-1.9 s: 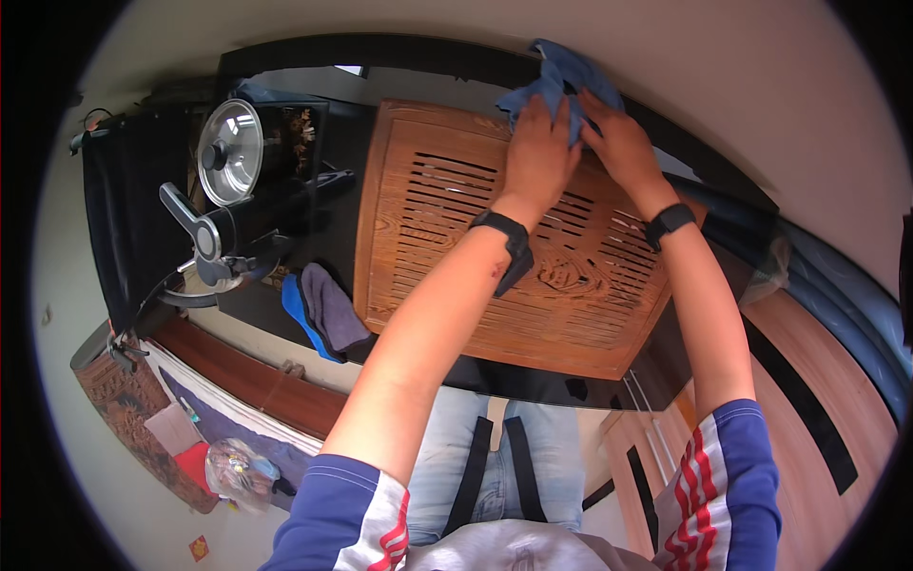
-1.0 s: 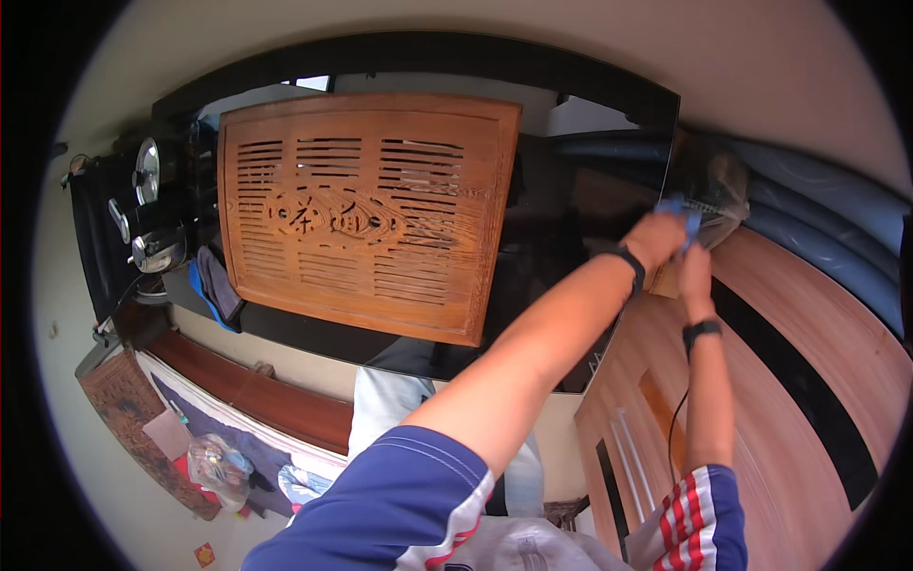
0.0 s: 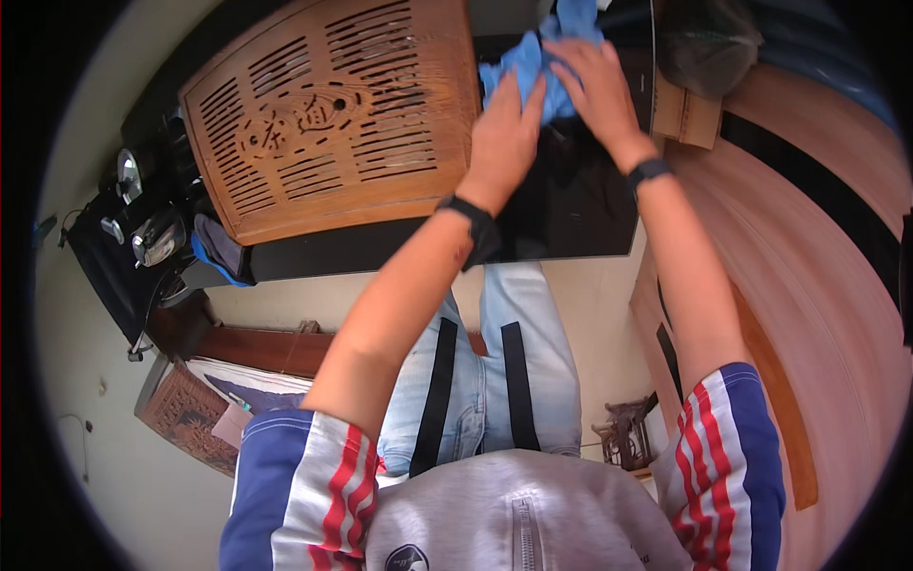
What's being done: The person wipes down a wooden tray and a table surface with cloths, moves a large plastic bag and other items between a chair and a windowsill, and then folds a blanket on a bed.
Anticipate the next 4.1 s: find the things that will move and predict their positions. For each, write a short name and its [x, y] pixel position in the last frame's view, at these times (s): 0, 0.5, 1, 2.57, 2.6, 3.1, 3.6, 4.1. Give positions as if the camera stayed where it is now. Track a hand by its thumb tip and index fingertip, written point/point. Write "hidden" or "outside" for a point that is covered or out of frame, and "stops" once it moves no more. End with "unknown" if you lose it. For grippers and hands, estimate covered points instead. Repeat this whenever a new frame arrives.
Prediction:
light blue cloth: [542, 64] [613, 271] [496, 182] [364, 263] stops
blue and grey two-sided cloth: [218, 250] [218, 250] [218, 250] [231, 239] [231, 239] [202, 169] [197, 154] [193, 141]
left hand: [527, 116]/[540, 80] [592, 293]/[609, 283] [495, 219]/[506, 185] [241, 255]/[216, 237] [241, 258]/[216, 238] [208, 174]/[188, 152] [187, 66]/[171, 51] [185, 103]/[168, 90]
right hand: [559, 68]/[548, 48] [622, 287]/[618, 278] [539, 199]/[542, 151] [338, 221]/[347, 191] [314, 221]/[315, 188] [205, 165]/[187, 150] [179, 62]/[168, 50] [170, 100]/[166, 92]

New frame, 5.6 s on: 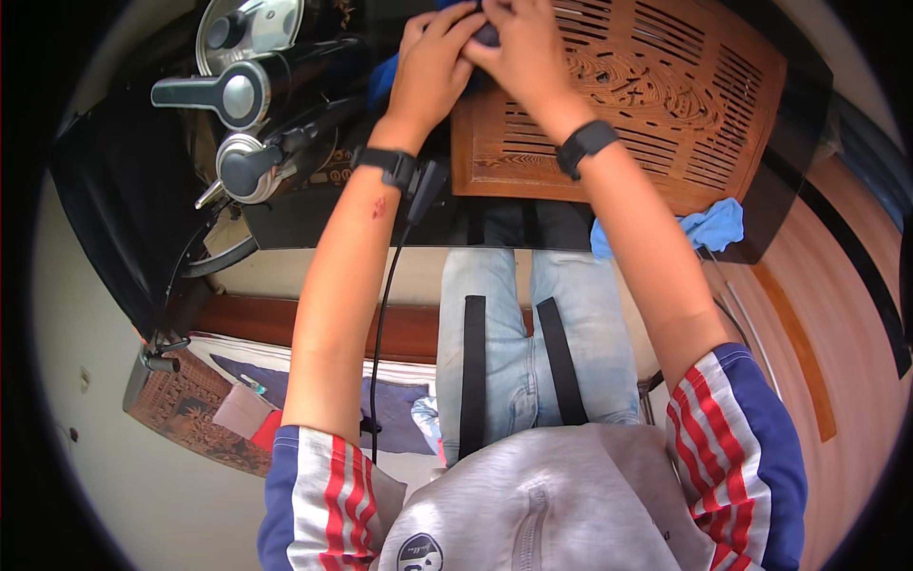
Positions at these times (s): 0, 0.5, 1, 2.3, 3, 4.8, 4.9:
light blue cloth: [699, 230] [699, 230] [699, 230] [699, 230] [672, 253] hidden hidden
blue and grey two-sided cloth: [449, 43] [457, 191] [482, 113] [675, 141] [711, 179] [458, 192] [471, 192]
left hand: [467, 52]/[485, 15] [461, 223]/[475, 195] [474, 172]/[470, 126] [685, 172]/[694, 130] [707, 199]/[736, 178] [453, 219]/[475, 182] [474, 225]/[489, 182]
right hand: [472, 40]/outside [475, 216]/[482, 181] [490, 150]/[490, 100] [706, 162]/[704, 121] [683, 257]/[707, 229] [488, 208]/[487, 189] [502, 204]/[502, 194]

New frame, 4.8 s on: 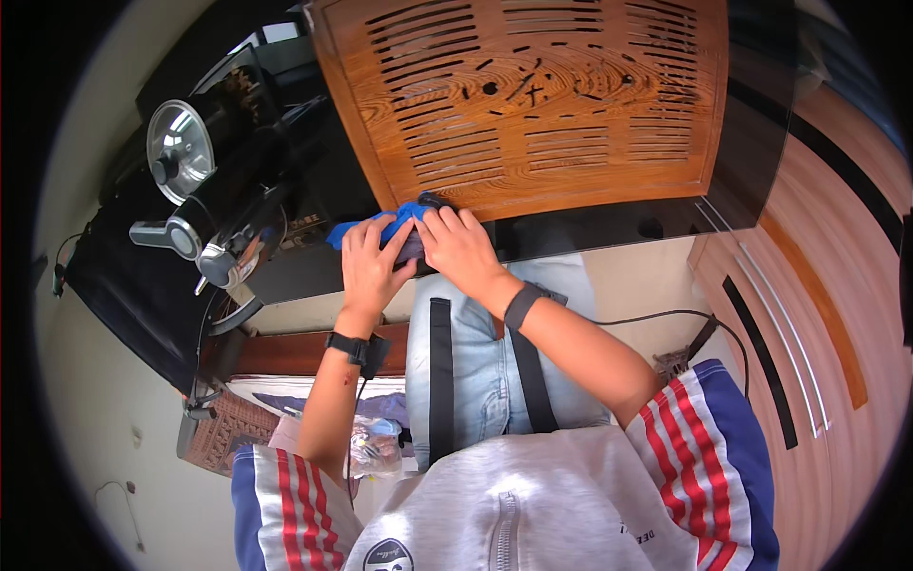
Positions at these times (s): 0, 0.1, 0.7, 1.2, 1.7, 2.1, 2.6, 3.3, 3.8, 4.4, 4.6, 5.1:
blue and grey two-sided cloth: [399, 233] [410, 231] [625, 195] [668, 189] [705, 124] [689, 13] [646, 17] [369, 20] [301, 37] outside outside [681, 65]
left hand: [403, 257]/[411, 222] [423, 259]/[423, 219] [633, 210]/[643, 185] [682, 206]/[691, 181] [690, 136]/[700, 109] [694, 20]/outside [672, 11]/outside [361, 33]/[340, 8] [337, 54]/[271, 34] outside [684, 11]/outside [689, 89]/[710, 60]
right hand: [432, 241]/[427, 223] [442, 235]/[441, 224] [646, 218]/[652, 191] [689, 216]/[696, 190] [701, 147]/[708, 118] [707, 29]/[705, 0] [682, 27]/outside [363, 25]/[351, 8] [309, 55]/[284, 34] outside [688, 10]/outside [698, 98]/[713, 71]

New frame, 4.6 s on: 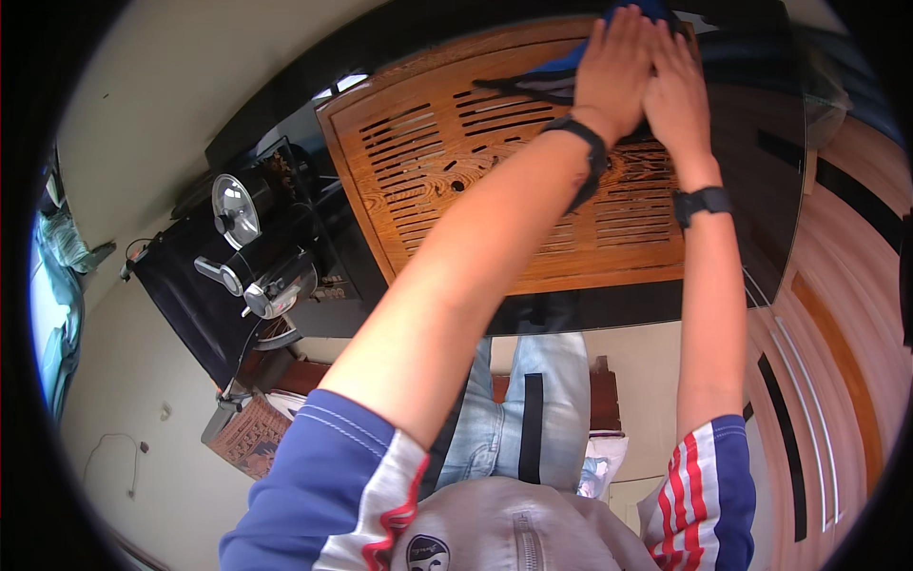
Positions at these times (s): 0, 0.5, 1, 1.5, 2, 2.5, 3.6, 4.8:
light blue cloth: hidden hidden [681, 242] [681, 242] [677, 229] [692, 339] [778, 235] [778, 235]
blue and grey two-sided cloth: [613, 60] [653, 133] [651, 221] [591, 192] [553, 192] [619, 212] [624, 241] [620, 259]
left hand: [649, 71]/[653, 21] [669, 159]/[688, 120] [623, 228]/[645, 203] [585, 231]/[587, 169] [549, 242]/[546, 168] [596, 234]/[622, 200] [541, 261]/[546, 249] [606, 210]/[622, 194]
right hand: [653, 68]/[650, 26] [676, 167]/[691, 133] [625, 268]/[645, 247] [628, 285]/[630, 283] [614, 266]/[627, 258] [657, 345]/[682, 334] [623, 261]/[641, 246] [632, 249]/[641, 219]

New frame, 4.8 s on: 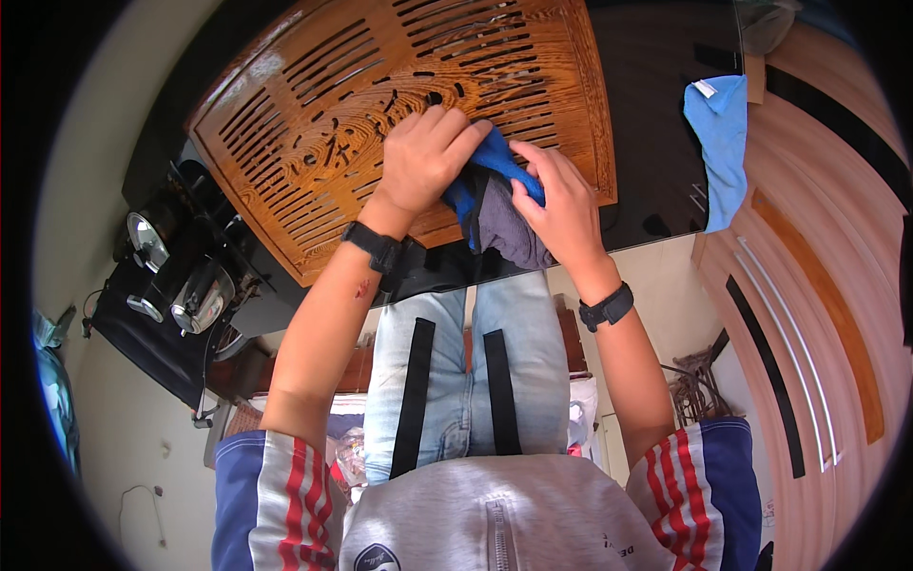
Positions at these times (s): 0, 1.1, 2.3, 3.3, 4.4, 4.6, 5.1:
blue and grey two-sided cloth: [499, 200] [506, 198] [547, 179] [484, 158] [464, 142] [469, 138] [471, 141]
left hand: [471, 147]/[486, 124] [484, 152]/[493, 120] [541, 152]/[537, 111] [396, 120]/[402, 91] [392, 107]/[394, 76] [382, 126]/[377, 98] [374, 146]/[363, 125]
right hand: [517, 186]/[519, 148] [506, 153]/[510, 124] [573, 127]/[576, 103] [415, 177]/[434, 100] [442, 149]/[429, 112] [444, 151]/[428, 108] [441, 156]/[417, 111]

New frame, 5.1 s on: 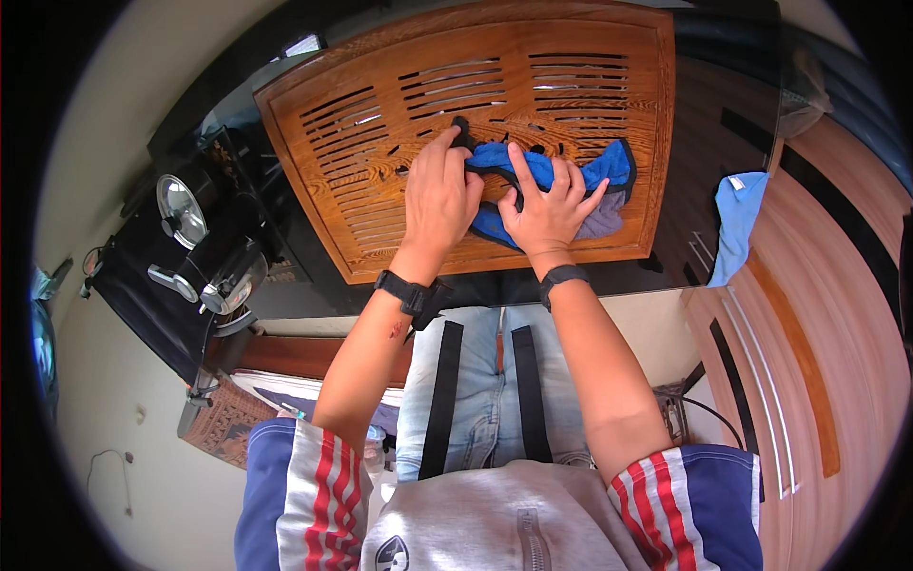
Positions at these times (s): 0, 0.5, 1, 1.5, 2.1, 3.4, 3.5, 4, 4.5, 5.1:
light blue cloth: [736, 223] [736, 223] [736, 223] [736, 223] [736, 223] [736, 223] [736, 223] [736, 223] [736, 223] [646, 250]
blue and grey two-sided cloth: [553, 188] [554, 189] [560, 191] [529, 130] [317, 181] [613, 117] [610, 146] [556, 263] [398, 288] [391, 365]
left hand: [467, 171]/[465, 152] [461, 167]/[463, 151] [535, 247]/[560, 190] [509, 178]/[525, 142] [338, 215]/[317, 190] [600, 155]/[607, 114] [591, 188]/[602, 150] [538, 279]/[563, 264] [387, 335]/[379, 314] [402, 391]/[383, 380]
right hand: [515, 190]/[510, 149] [514, 193]/[507, 152] [553, 240]/[571, 189] [553, 168]/[541, 106] [342, 199]/[304, 169] [619, 147]/[633, 108] [616, 182]/[633, 146] [557, 291]/[574, 261] [686, 223]/[720, 202] [623, 201]/[631, 183]

